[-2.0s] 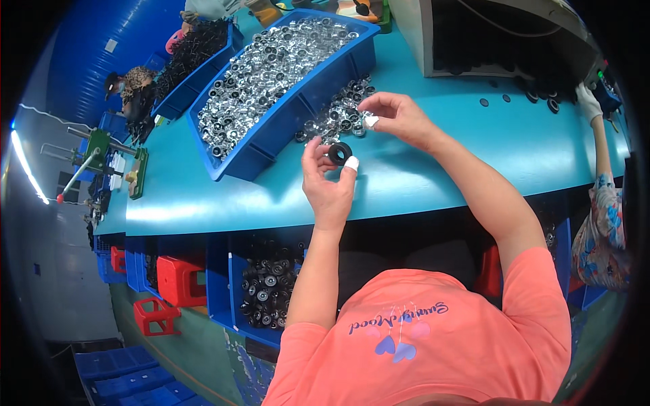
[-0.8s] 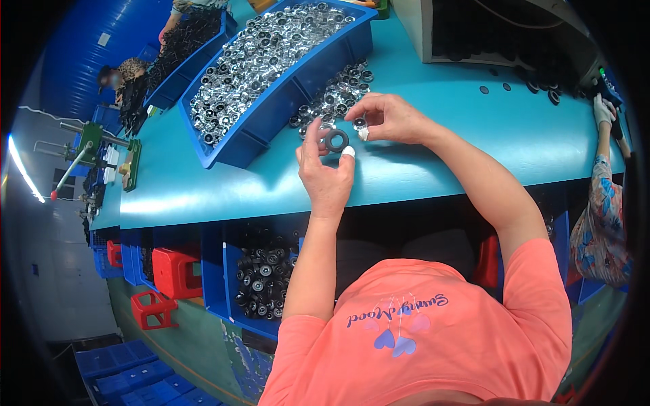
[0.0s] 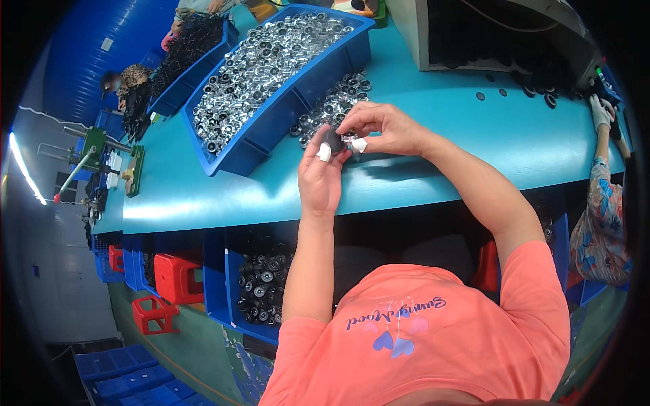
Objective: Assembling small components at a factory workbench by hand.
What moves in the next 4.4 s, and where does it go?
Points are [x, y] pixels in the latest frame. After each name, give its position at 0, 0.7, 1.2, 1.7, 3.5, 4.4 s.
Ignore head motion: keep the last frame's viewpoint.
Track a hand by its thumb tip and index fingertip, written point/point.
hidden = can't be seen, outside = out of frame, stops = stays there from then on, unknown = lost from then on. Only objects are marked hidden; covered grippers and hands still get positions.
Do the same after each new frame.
chrome wheel hub: [348, 138] [347, 143] [335, 149] [336, 147] hidden [342, 146]
left hand: [323, 146]/[327, 126] [334, 150]/[337, 129] [338, 148]/[335, 132] [337, 148]/[336, 136] [357, 155]/[343, 133] [361, 151]/[343, 131]
right hand: [358, 149]/[340, 133] [354, 151]/[346, 138] [347, 155]/[335, 140] [348, 152]/[343, 153] [344, 150]/[343, 146] [353, 135]/[344, 137]

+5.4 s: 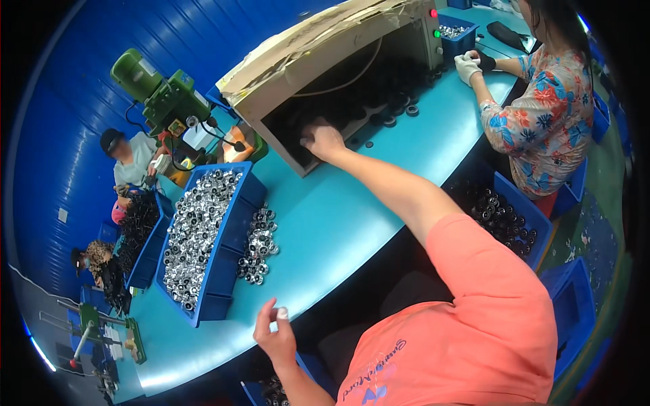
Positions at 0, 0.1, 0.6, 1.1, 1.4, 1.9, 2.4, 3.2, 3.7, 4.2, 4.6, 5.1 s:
black rubber tire: hidden hidden [265, 284] [257, 295] [258, 296] [258, 295] [257, 288] stops
chrome wheel hub: hidden hidden hidden hidden hidden hidden [280, 246] [272, 248] [271, 261] stops
left hand: [280, 311]/[271, 301] [287, 296]/[279, 285] [253, 288]/[260, 272] [238, 299]/[252, 281] [240, 301]/[252, 283] [239, 299]/[253, 282] [239, 291]/[253, 275] [238, 296]/[250, 278] [239, 296]/[252, 281] [237, 296]/[252, 279] [239, 297]/[250, 283] [239, 297]/[254, 286]
right hand: [304, 146]/[306, 138] [302, 162]/[302, 155] [279, 262]/[271, 257] [281, 256]/[277, 239] [280, 252]/[280, 242] [282, 252]/[277, 244] [283, 253]/[277, 247] [278, 254]/[266, 249] [279, 268]/[267, 259] stops

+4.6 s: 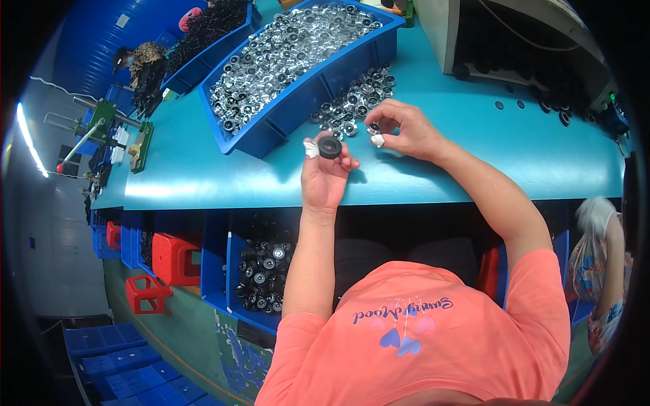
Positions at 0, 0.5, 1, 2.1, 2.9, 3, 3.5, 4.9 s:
black rubber tire: [329, 147] [329, 146] [331, 147] [332, 147] [334, 145] [336, 144] [347, 147] [360, 148]
chrome wheel hub: [373, 129] [373, 129] [372, 130] [373, 130] [370, 133] [366, 136] [362, 145] [369, 151]
left hand: [305, 142]/[331, 135] [304, 143]/[332, 141] [308, 142]/[329, 133] [309, 142]/[329, 130] [312, 141]/[332, 129] [314, 141]/[333, 129] [334, 143]/[341, 133] [361, 156]/[364, 154]
right hand: [376, 142]/[369, 124] [374, 143]/[370, 126] [375, 143]/[370, 127] [376, 144]/[370, 126] [371, 148]/[367, 128] [371, 152]/[364, 130] [367, 159]/[356, 140] [372, 158]/[369, 158]

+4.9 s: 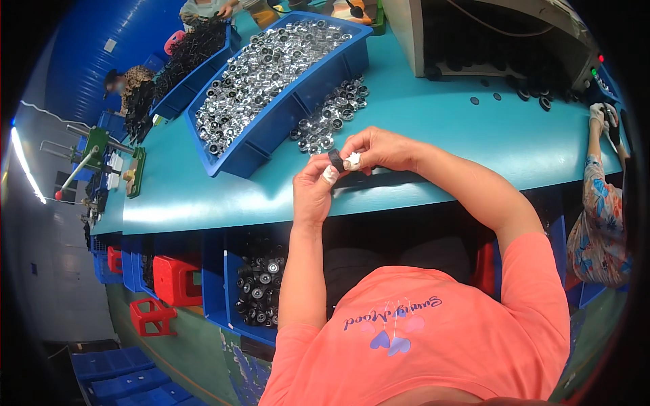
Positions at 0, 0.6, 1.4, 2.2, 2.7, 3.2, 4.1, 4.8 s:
black rubber tire: [336, 160] [335, 157] [324, 156] [333, 159] [333, 156] [333, 159] [362, 117] [381, 122]
chrome wheel hub: [344, 162] [342, 158] [339, 146] [338, 156] [336, 158] [333, 161] [364, 118] hidden
left hand: [337, 168]/[341, 166] [334, 162]/[337, 157] [318, 162]/[325, 156] [337, 160]/[333, 143] [338, 161]/[333, 142] [336, 161]/[333, 145] [371, 123]/[363, 102] [392, 132]/[387, 110]
right hand: [348, 169]/[346, 169] [344, 165]/[343, 160] [349, 159]/[326, 139] [344, 167]/[333, 155] [342, 159]/[335, 149] [344, 160]/[331, 152] [366, 115]/[355, 115] [381, 123]/[385, 118]

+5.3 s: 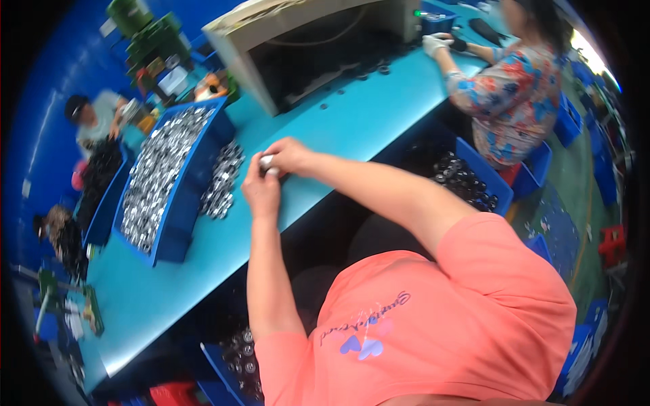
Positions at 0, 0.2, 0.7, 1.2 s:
right hand: [260, 163]/[261, 161] [267, 164]/[264, 161] [268, 162]/[266, 159] [273, 160]/[265, 160]

